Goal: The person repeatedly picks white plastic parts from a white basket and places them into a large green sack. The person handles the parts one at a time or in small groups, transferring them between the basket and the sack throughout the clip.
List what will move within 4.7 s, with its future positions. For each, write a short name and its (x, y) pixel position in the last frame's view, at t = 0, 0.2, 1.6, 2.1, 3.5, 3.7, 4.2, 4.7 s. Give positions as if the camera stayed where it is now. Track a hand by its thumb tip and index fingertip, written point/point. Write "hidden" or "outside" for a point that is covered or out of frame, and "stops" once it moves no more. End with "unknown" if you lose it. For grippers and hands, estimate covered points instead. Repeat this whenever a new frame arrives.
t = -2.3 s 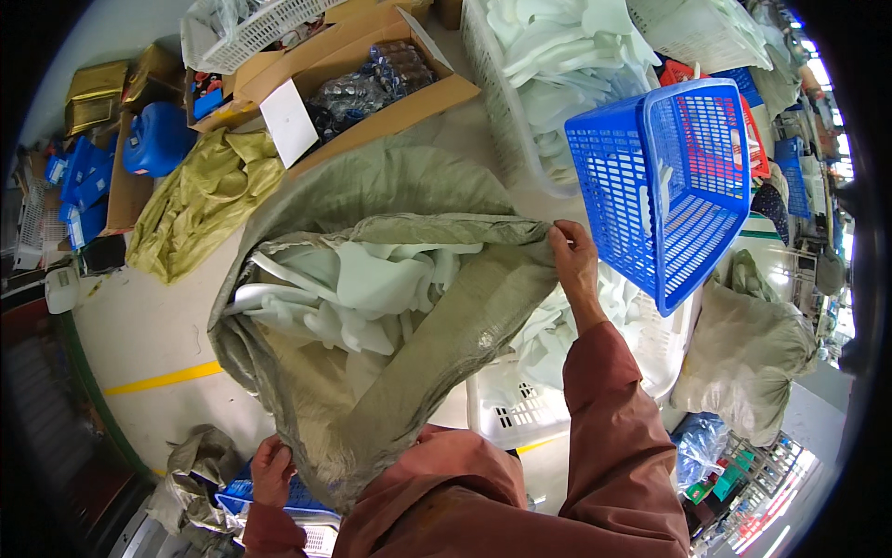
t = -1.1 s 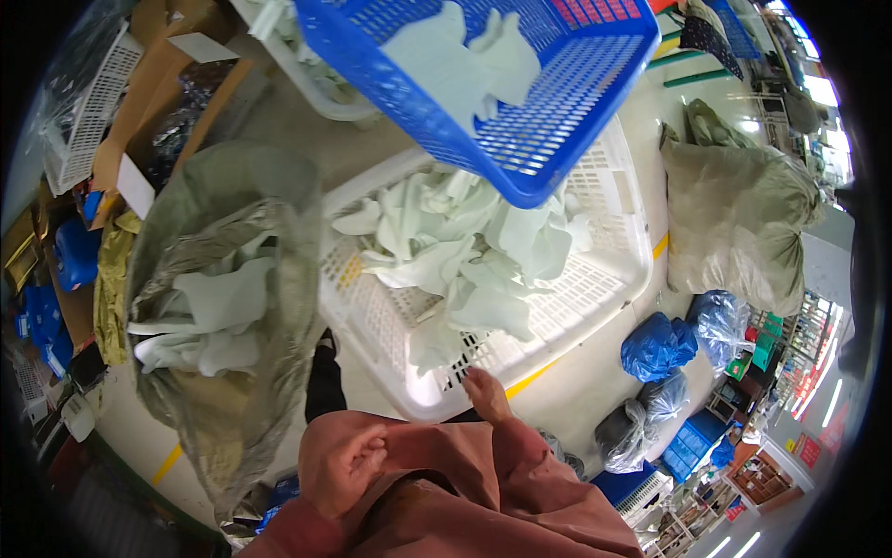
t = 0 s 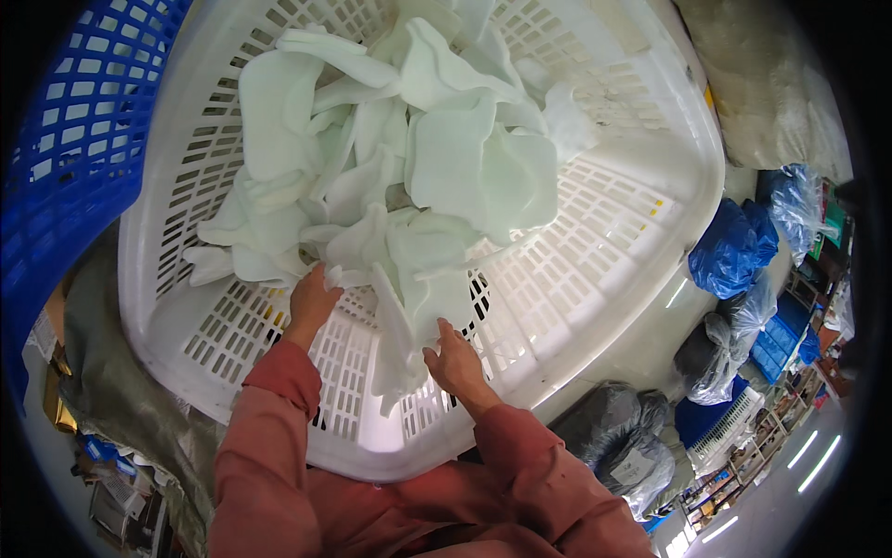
bunch of white plastic parts: (360, 251) (356, 252) (347, 286) (329, 305) (117, 494) (128, 479) (143, 455) (155, 447)
curved white plastic part: (429, 279) (429, 279) (410, 285) (412, 295) (386, 460) (384, 495) (330, 496) (311, 485)
long flat white plastic part: hidden hidden (401, 306) (402, 316) (361, 474) (358, 512) (300, 510) (284, 498)
left hand: (339, 289)/(324, 265) (357, 298)/(348, 288) (351, 331)/(347, 312) (321, 337)/(322, 326) (140, 531)/(129, 509) (137, 507)/(130, 490) (158, 491)/(148, 477) (169, 483)/(159, 470)
right hand: (426, 352)/(442, 320) (427, 342)/(443, 315) (424, 322)/(425, 312) (429, 339)/(431, 323) (428, 540)/(433, 523) outside outside outside

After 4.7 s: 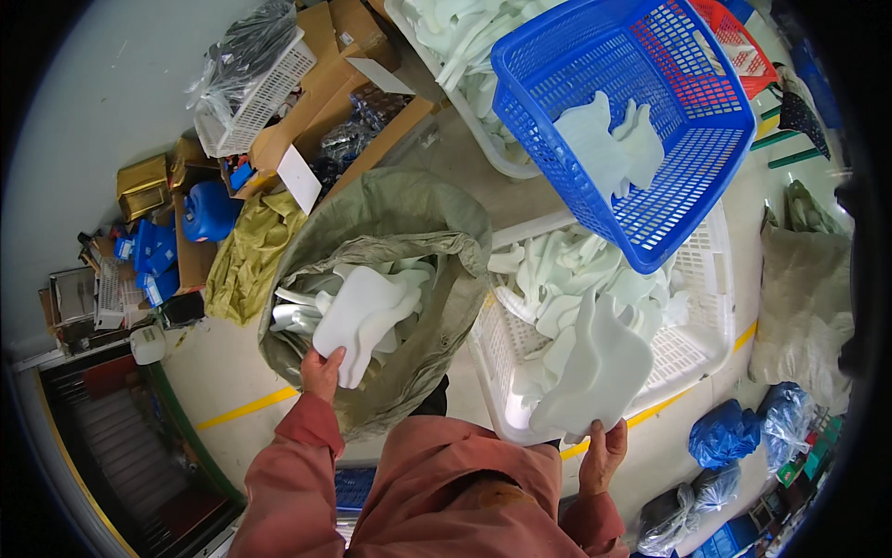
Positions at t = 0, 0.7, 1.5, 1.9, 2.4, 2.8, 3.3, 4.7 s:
bunch of white plastic parts: (364, 318) (330, 305) (322, 287) (324, 274) (309, 292) (262, 248) (663, 100) (661, 168)
curved white plastic part: (599, 370) (593, 367) (573, 367) (553, 377) (552, 378) (570, 381) (603, 385) (579, 371)
long flat white plastic part: (590, 370) (583, 369) (564, 369) (544, 379) (539, 380) (553, 379) (584, 379) (576, 159)
left hand: (339, 350)/(332, 335) (313, 336)/(315, 331) (312, 320)/(288, 307) (308, 304)/(299, 294) (283, 328)/(275, 315) (217, 315)/(202, 285) (534, 152)/(518, 107) (590, 196)/(588, 168)
right hand: (597, 424)/(602, 416) (593, 422)/(597, 414) (580, 420)/(582, 409) (563, 424)/(564, 413) (561, 425)/(564, 413) (574, 431)/(576, 418) (596, 435)/(602, 422) (576, 433)/(587, 409)

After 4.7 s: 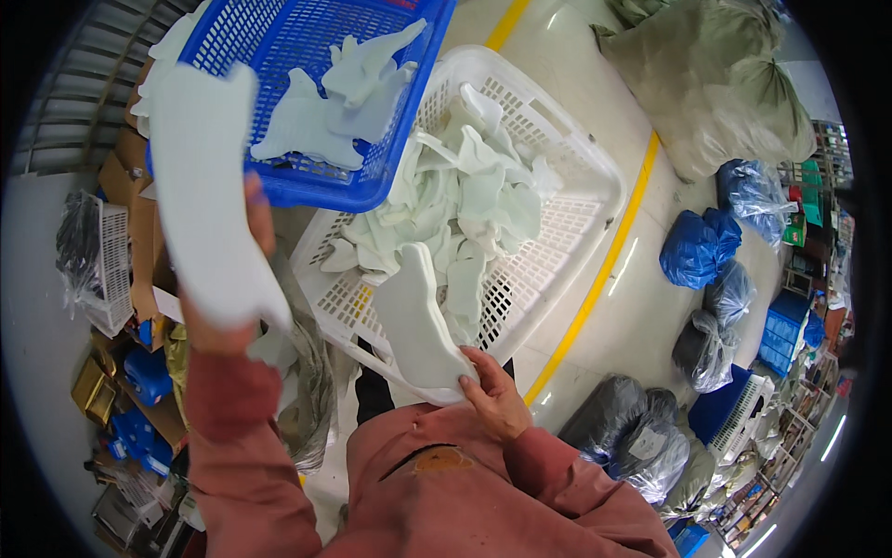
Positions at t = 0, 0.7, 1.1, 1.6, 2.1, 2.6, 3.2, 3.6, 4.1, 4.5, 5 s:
long flat white plastic part: (212, 195) (282, 412) (255, 377) stops
curved white plastic part: hidden hidden hidden hidden hidden hidden (419, 257) (433, 287) (414, 313) (426, 337) (410, 339)
curved white plastic part: hidden hidden hidden (474, 229) (475, 227) (466, 234) (447, 260) (446, 271) (458, 299) (493, 249) (338, 158)
wide white plastic part: hidden hidden hidden hidden hidden hidden (462, 270) (452, 260) (485, 243) (560, 176) (437, 31)
left hand: (198, 237)/(216, 197) (252, 422)/(242, 403) (219, 476)/(216, 479) (257, 448)/(241, 432) (332, 417)/(326, 395) (397, 382)/(393, 365) (472, 297)/(455, 273) (448, 316)/(442, 298) (399, 328)/(400, 316) (399, 353)/(396, 337) (371, 366)/(371, 350)
right hand: (460, 381)/(459, 350) (457, 328)/(454, 316) (500, 238)/(515, 218) (485, 241)/(504, 212) (479, 239)/(495, 212) (465, 252)/(462, 231) (467, 304)/(461, 275) (461, 320)/(466, 290) (478, 322)/(481, 290) (501, 295)/(526, 236) (381, 129)/(412, 65)

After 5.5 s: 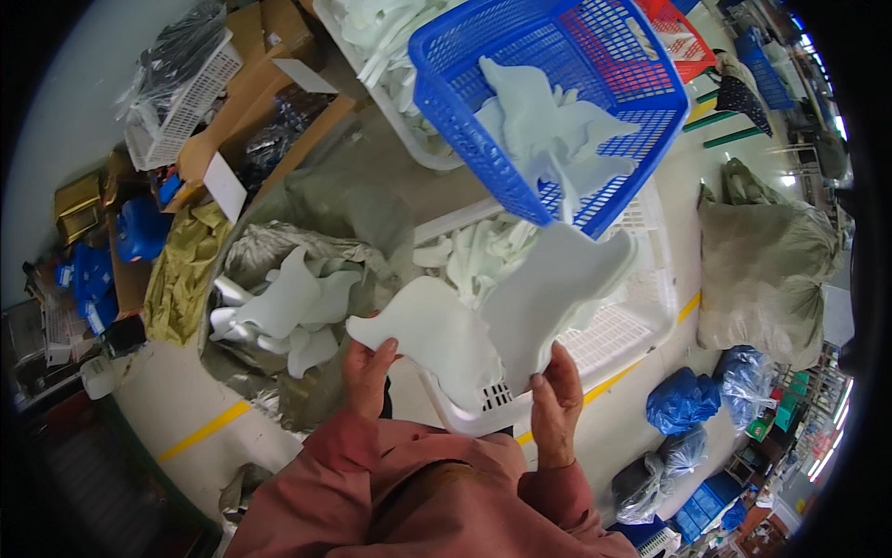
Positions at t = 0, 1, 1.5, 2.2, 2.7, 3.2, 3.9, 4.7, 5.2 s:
curved white plastic part: (429, 332) (306, 300) stops
wide white plastic part: (551, 293) (330, 302) stops
curved white plastic part: hidden hidden hidden (503, 346) (506, 351) (509, 339) (517, 340) (549, 340) (611, 326)
flat white plastic part: (480, 362) (480, 362) (480, 362) (480, 362) (455, 387) (467, 398) (469, 397) (474, 400) (488, 399)
left hand: (393, 343)/(383, 318) (293, 400)/(265, 368) (467, 375)/(464, 357) (486, 352)/(475, 343) (479, 355)/(473, 353) (487, 373)/(487, 364) (472, 377)/(479, 357) (474, 390)/(482, 356) (470, 401)/(481, 365)
right hand: (532, 380)/(544, 345) (376, 405)/(372, 389) (504, 378)/(512, 371) (482, 362)/(484, 359) (484, 364)/(482, 361) (492, 369)/(496, 364) (511, 368)/(510, 359) (547, 366)/(546, 358) (609, 363)/(612, 350)

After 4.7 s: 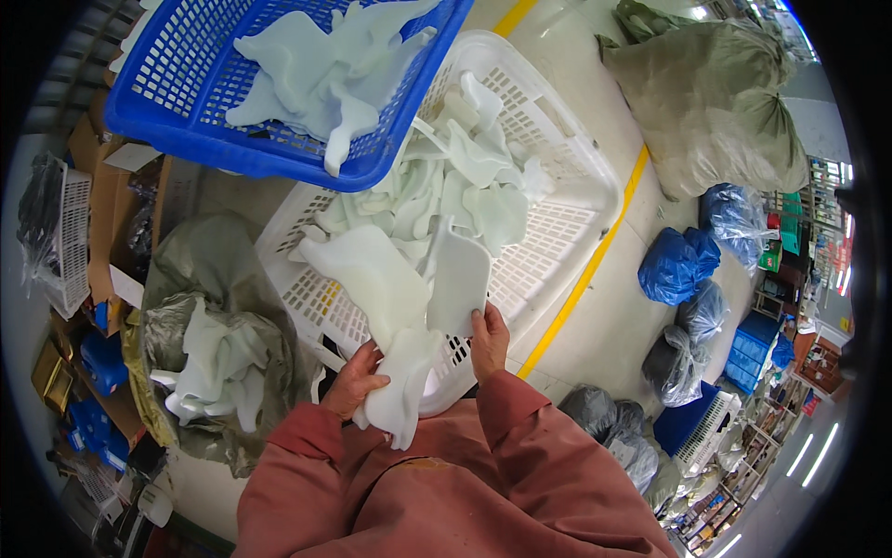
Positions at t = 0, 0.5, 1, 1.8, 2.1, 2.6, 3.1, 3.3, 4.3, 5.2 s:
curved white plastic part: (459, 282) (502, 244) (302, 55) (243, 110) stops
curved off-white plastic part: (371, 279) (361, 282) (351, 282) (397, 327) (388, 326) (383, 321) (390, 326) (401, 327) (261, 395) (217, 378)
flat white plastic part: (400, 386) (411, 382) (393, 370) (468, 275) (463, 282) (455, 287) (461, 300) (494, 303) hidden hidden
left hand: (386, 381)/(388, 335) (384, 395)/(387, 347) (375, 386)/(371, 339) (398, 368)/(376, 332) (387, 363)/(373, 327) (380, 364)/(376, 330) (393, 356)/(385, 332) (393, 361)/(379, 332) (273, 434)/(250, 411) (312, 375)/(299, 348)
right hand: (475, 310)/(474, 300) (530, 288)/(529, 269) (424, 314)/(443, 274) (431, 322)/(429, 313) (438, 322)/(430, 309) (440, 329)/(417, 314) (447, 337)/(429, 324) (473, 334)/(458, 322) (343, 451)/(324, 419) (415, 397)/(416, 387)

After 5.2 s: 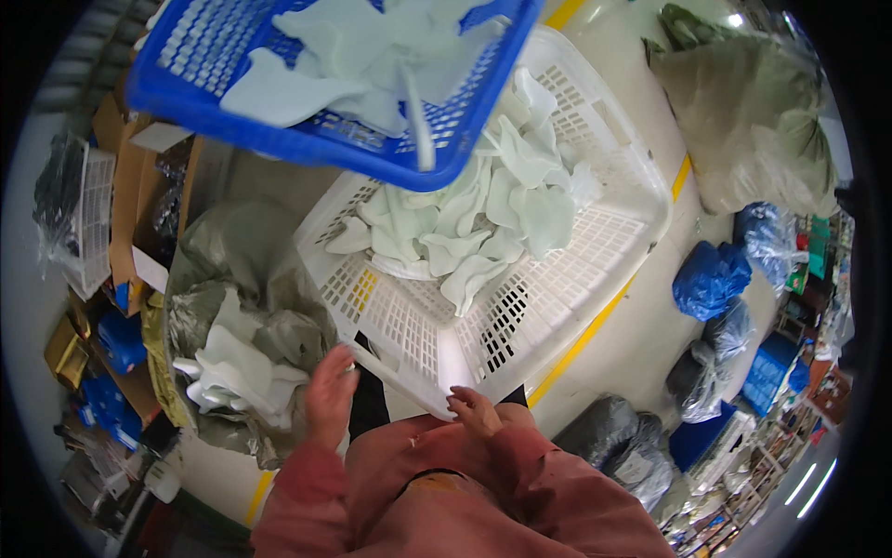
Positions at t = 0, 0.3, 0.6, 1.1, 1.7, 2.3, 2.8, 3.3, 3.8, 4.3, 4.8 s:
stack of white plastic parts: (404, 223) (404, 223) (404, 223) (452, 146) (454, 150) (479, 183) (477, 234) (525, 286) (533, 319) (509, 311) (515, 292)
flat white plastic part: hidden (474, 128) (474, 128) (474, 128) (474, 128) (501, 145) (550, 239) (501, 334) (528, 419) (514, 431) (482, 410)
left hand: (349, 377)/(336, 348) (392, 272)/(375, 268) (374, 253)/(364, 255) (419, 175)/(398, 160) (426, 186)/(414, 176) (459, 224)/(451, 223) (462, 278)/(451, 263) (463, 354)/(472, 330) (467, 390)/(487, 372) (461, 399)/(475, 379) (441, 380)/(441, 353)
right hand: (450, 401)/(451, 390) (447, 416)/(436, 412) (463, 405)/(449, 400) (470, 384)/(455, 380) (477, 377)/(462, 369) (472, 375)/(458, 370) (501, 352)/(485, 346) (529, 318)/(505, 309) (548, 329)/(521, 309) (495, 329)/(485, 314) (512, 321)/(510, 296)

